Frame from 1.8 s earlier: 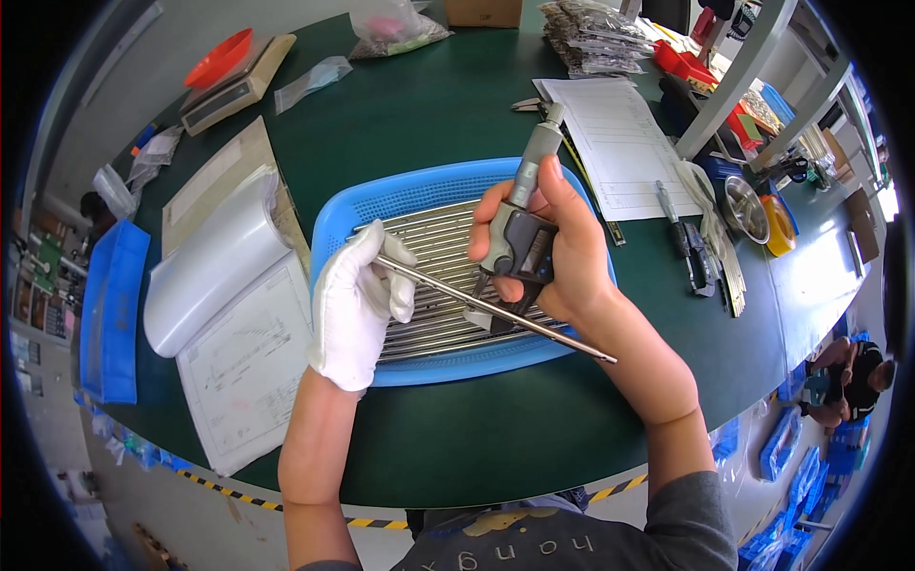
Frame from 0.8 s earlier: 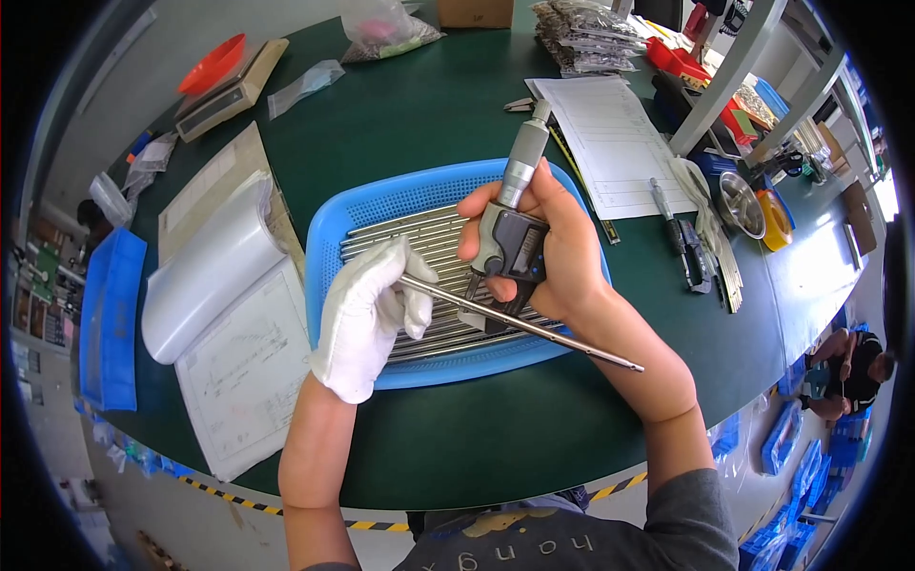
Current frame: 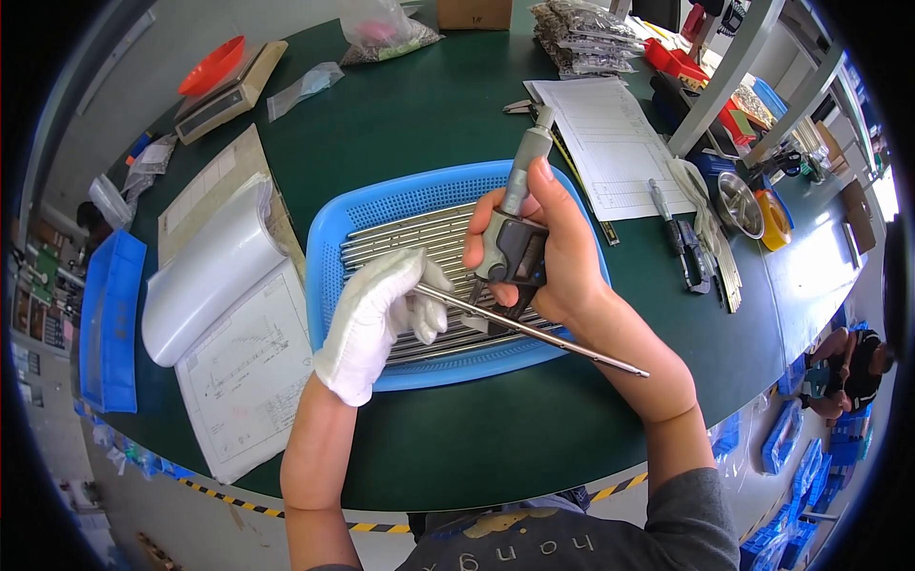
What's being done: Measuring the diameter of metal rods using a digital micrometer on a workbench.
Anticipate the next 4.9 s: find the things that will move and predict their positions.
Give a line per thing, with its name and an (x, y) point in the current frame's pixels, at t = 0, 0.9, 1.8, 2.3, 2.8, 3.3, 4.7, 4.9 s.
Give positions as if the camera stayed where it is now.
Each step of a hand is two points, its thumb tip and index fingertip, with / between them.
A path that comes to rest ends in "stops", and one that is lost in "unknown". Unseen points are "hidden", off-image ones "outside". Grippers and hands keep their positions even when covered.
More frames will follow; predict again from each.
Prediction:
steel rod: (529, 331) (544, 337) (480, 365) (293, 246) (381, 258) (383, 258) (371, 258) (365, 258)
left hand: (410, 252)/(441, 285) (436, 263)/(441, 298) (494, 296)/(488, 291) (289, 227)/(332, 243) (377, 235)/(419, 260) (387, 237)/(428, 263) (374, 235)/(410, 262) (369, 232)/(403, 258)
right hand: (545, 153)/(480, 227) (543, 153)/(479, 227) (547, 148)/(491, 200) (552, 160)/(487, 200) (558, 157)/(493, 200) (557, 153)/(489, 206) (550, 151)/(480, 211) (551, 151)/(481, 207)

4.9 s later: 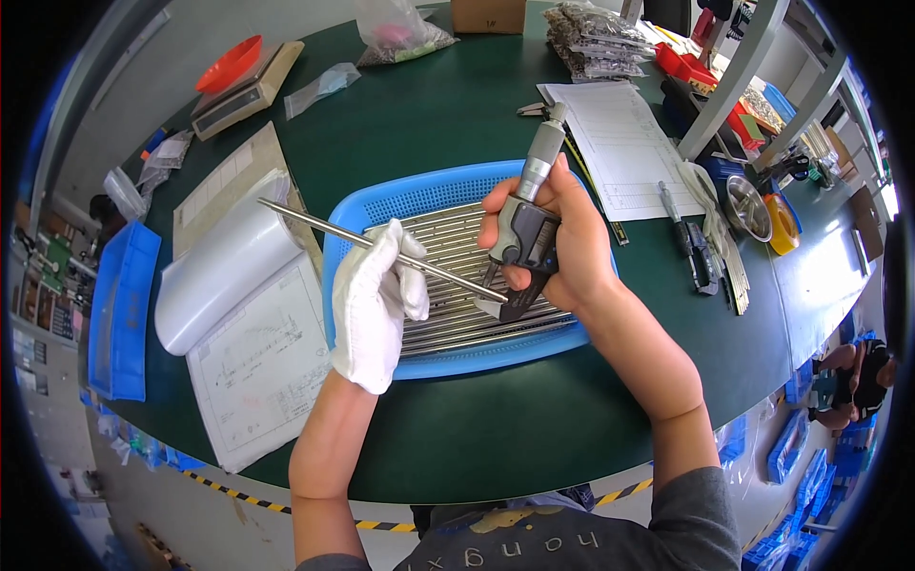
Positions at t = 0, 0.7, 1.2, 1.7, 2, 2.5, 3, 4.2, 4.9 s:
grey digital micrometer: (526, 221) (528, 221) (531, 220) (531, 210) (485, 237) (538, 197) (535, 200) (534, 222) (531, 221)
steel rod: (382, 250) (380, 247) (376, 248) (287, 199) (440, 201) hidden hidden hidden hidden
left hand: (387, 225)/(419, 251) (377, 220)/(407, 249) (377, 220)/(404, 249) (318, 182)/(340, 207) (403, 216)/(397, 220) (428, 254)/(411, 251) (430, 305)/(428, 303) (353, 229)/(369, 234) (353, 231)/(372, 239)
right hand: (563, 150)/(495, 203) (563, 148)/(497, 209) (561, 150)/(498, 212) (571, 167)/(489, 211) (513, 214)/(460, 251) (578, 155)/(499, 190) (583, 153)/(501, 181) (567, 160)/(503, 204) (562, 151)/(501, 205)

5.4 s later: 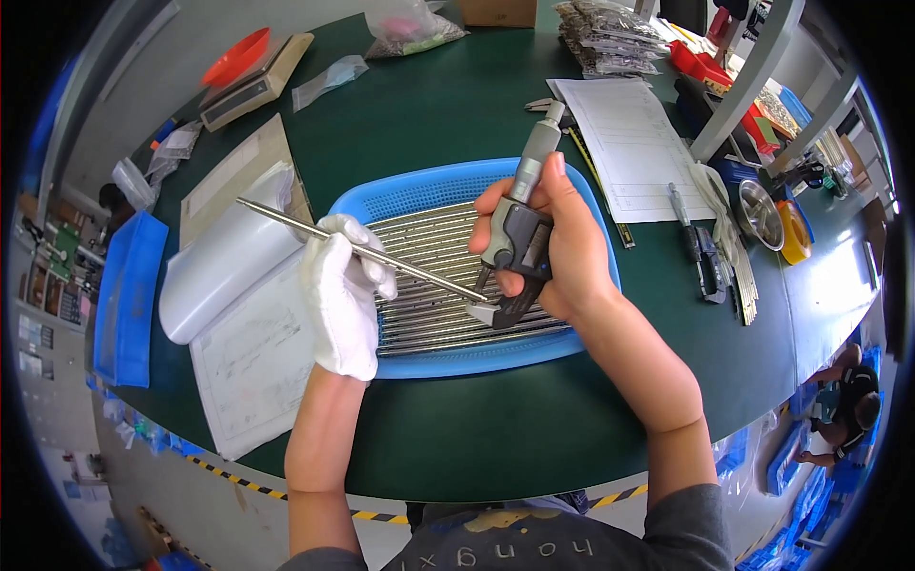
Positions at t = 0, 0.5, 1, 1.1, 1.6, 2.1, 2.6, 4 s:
steel rod: (362, 250) (371, 251) (374, 255) (378, 254) (386, 258) (398, 260) (403, 263) (447, 280)
left hand: (340, 232)/(359, 239) (359, 236)/(378, 243) (347, 234)/(369, 243) (351, 236)/(373, 243) (358, 236)/(381, 243) (374, 238)/(394, 246) (374, 238)/(395, 247) (387, 239)/(428, 260)

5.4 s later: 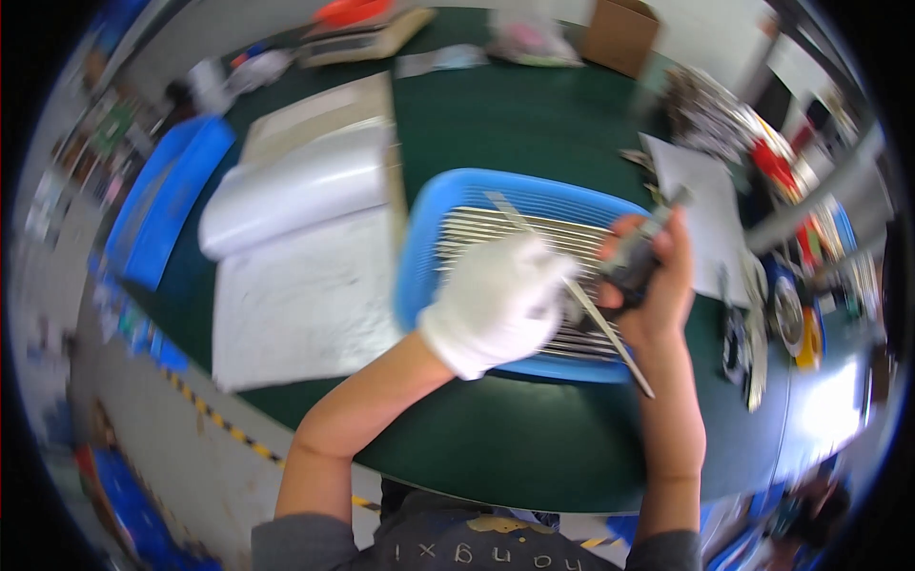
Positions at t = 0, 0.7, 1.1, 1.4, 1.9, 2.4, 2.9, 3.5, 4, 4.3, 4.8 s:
grey digital micrometer: (633, 260) (657, 256) (639, 263) (635, 261) (625, 263) stops
steel rod: (575, 288) (594, 234) (459, 191) (528, 260) (526, 279) (530, 283) (527, 280) (517, 281) (508, 269) (511, 273) (498, 263)
left hand: (543, 279)/(564, 266) (575, 252)/(558, 254) (480, 193)/(500, 199) (552, 277)/(563, 276) (550, 301)/(561, 294) (551, 303)/(562, 299) (538, 283)/(551, 293) (542, 296)/(554, 300) (526, 280)/(540, 284) (524, 280)/(539, 287) (506, 267)/(523, 272)
right hand: (683, 210)/(623, 229) (685, 208)/(640, 216) (673, 213)/(621, 226) (681, 215)/(622, 228) (662, 215)/(608, 233) (675, 209)/(606, 235) (668, 211)/(599, 234) (672, 210)/(600, 242) (678, 210)/(603, 241) stops

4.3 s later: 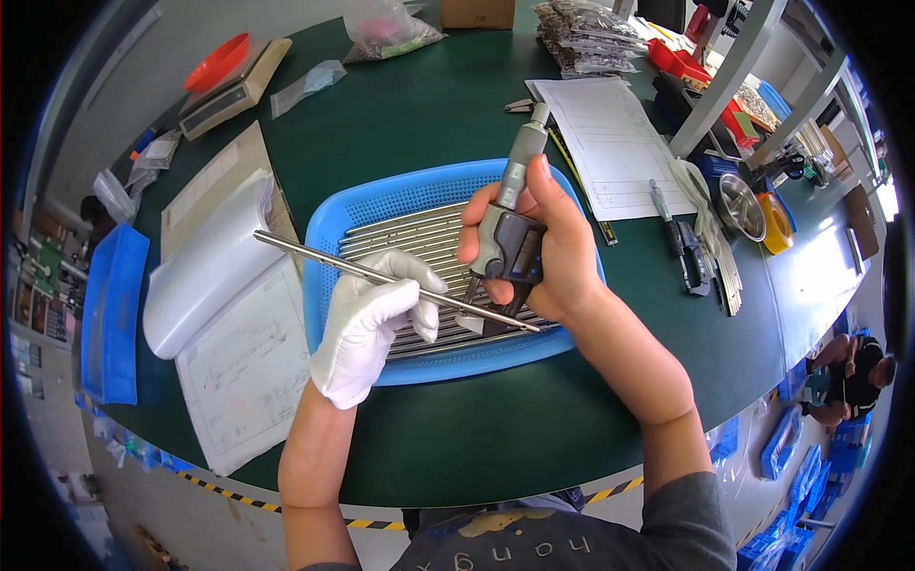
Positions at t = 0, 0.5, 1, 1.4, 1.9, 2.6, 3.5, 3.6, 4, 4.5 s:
grey digital micrometer: (510, 227) (510, 228) (510, 227) (510, 228) (510, 227) (509, 230) (491, 225) (493, 218) (504, 202) (505, 210)
steel rod: (396, 284) (382, 280) (371, 278) (371, 279) (356, 276) (365, 277) (401, 198) hidden hidden hidden
left hand: (411, 286)/(431, 286) (391, 280)/(410, 278) (373, 273)/(390, 273) (368, 273)/(387, 271) (353, 268)/(370, 267) (362, 272)/(378, 272) (399, 225)/(382, 224) (412, 235)/(396, 228) (421, 301)/(415, 292) (426, 327)/(421, 315)
right hand: (544, 150)/(472, 217) (548, 147)/(475, 221) (545, 152)/(471, 219) (539, 150)/(472, 226) (546, 151)/(469, 220) (541, 153)/(469, 226) (529, 180)/(455, 225) (526, 176)/(454, 224) (548, 148)/(465, 189) (550, 152)/(466, 193)

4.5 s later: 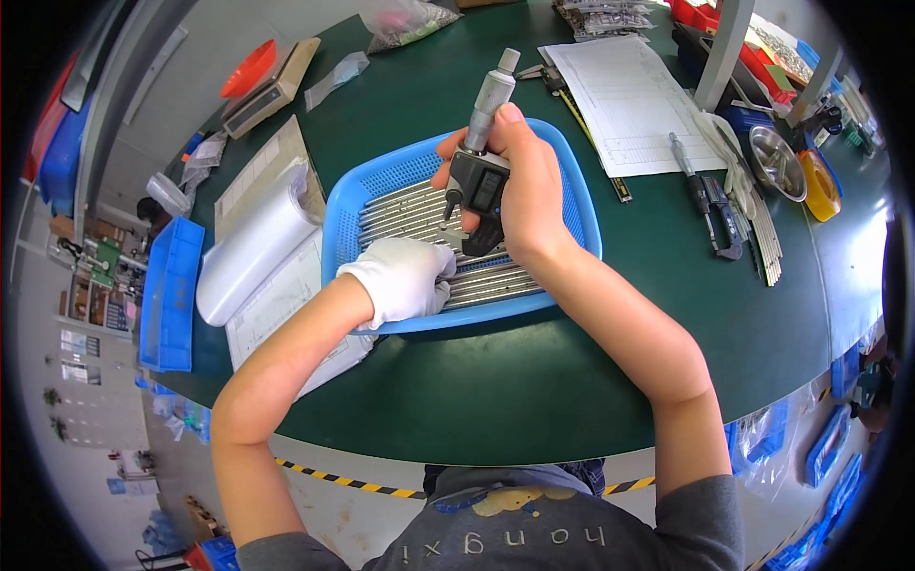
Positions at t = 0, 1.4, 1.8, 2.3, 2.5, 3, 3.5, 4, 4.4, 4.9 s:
grey digital micrometer: (479, 166) (497, 178) (492, 181) (486, 178) (482, 180) (488, 178) (503, 182) (496, 173) stops
steel rod: hidden (332, 217) (330, 220) (339, 223) (340, 226) (347, 226) (349, 223) (362, 217) (365, 228) (388, 227)
left hand: (439, 287)/(438, 277) (343, 210)/(359, 216) (345, 209)/(363, 217) (329, 212)/(348, 216) (320, 213)/(343, 219) (330, 213)/(353, 218) (353, 212)/(380, 218) (361, 209)/(383, 212) (349, 214)/(373, 219) (378, 213)/(402, 221)
right hand: (511, 104)/(445, 154) (525, 116)/(463, 162) (518, 117)/(456, 167) (505, 104)/(454, 172) (503, 106)/(447, 174) (513, 112)/(450, 167) (534, 105)/(476, 168) (526, 104)/(466, 158) (519, 105)/(458, 170) (521, 103)/(457, 162)

